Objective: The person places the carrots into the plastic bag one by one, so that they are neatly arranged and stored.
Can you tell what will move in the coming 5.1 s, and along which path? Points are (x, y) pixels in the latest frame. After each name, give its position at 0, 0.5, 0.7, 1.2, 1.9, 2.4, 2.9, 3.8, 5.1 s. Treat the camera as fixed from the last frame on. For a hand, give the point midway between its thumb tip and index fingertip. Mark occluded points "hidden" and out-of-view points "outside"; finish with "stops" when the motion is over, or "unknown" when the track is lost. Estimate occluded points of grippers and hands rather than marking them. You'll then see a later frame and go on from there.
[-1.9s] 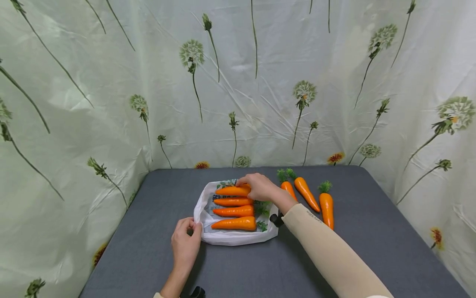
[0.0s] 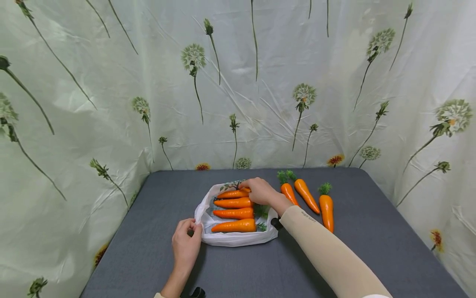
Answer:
orange carrot: (291, 195) (291, 195) (291, 195) (291, 195) (291, 195) (291, 201) (291, 201) (292, 196) (273, 190)
right hand: (242, 191) (246, 191) (247, 188) (260, 177) (285, 186) (290, 197) (289, 200) (291, 196) (272, 193)

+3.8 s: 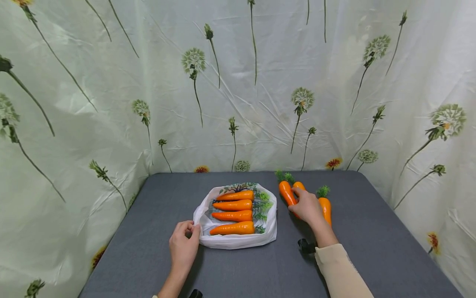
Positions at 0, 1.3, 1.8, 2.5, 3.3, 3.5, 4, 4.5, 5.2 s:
orange carrot: (290, 198) (271, 192) (253, 195) (239, 205) (234, 197) stops
orange carrot: (300, 186) (300, 186) (300, 186) (300, 186) (300, 186) (300, 186) (300, 186) (304, 191) (308, 195)
right hand: (289, 199) (271, 195) (254, 197) (242, 200) (232, 195) (233, 196) (245, 185) (276, 182) (301, 196)

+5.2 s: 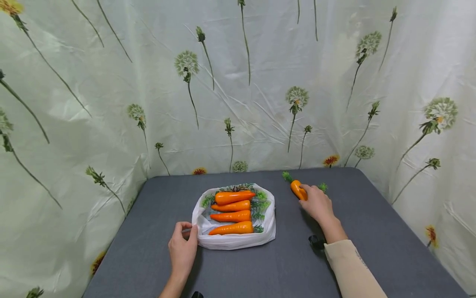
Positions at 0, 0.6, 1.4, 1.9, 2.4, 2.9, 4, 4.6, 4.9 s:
orange carrot: (302, 194) (301, 195) (301, 196) (300, 193) (295, 189) (286, 181) (260, 187) (246, 196) (240, 204)
right hand: (299, 194) (301, 198) (301, 199) (300, 196) (297, 191) (288, 186) (263, 191) (249, 201) (245, 205)

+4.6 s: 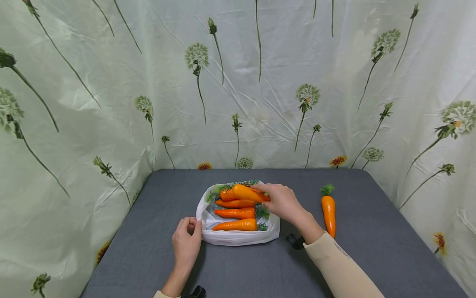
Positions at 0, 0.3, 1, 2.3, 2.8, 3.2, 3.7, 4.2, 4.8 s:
orange carrot: (251, 194) (246, 201) (239, 204) stops
right hand: (255, 198) (250, 203) (243, 203) (265, 196) (295, 196) (315, 201) (325, 210) (326, 212) (328, 213)

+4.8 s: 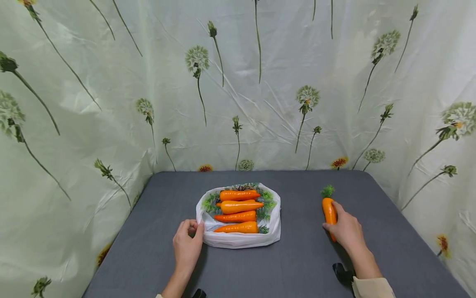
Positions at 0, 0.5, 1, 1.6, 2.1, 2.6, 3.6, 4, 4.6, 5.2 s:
orange carrot: (330, 217) (329, 215) (325, 209) (313, 208) (291, 204) (269, 202) (239, 209) (234, 215) (234, 221) (235, 222)
right hand: (329, 215) (328, 213) (324, 209) (314, 207) (293, 204) (272, 200) (243, 208) (238, 214) (238, 221) (242, 217)

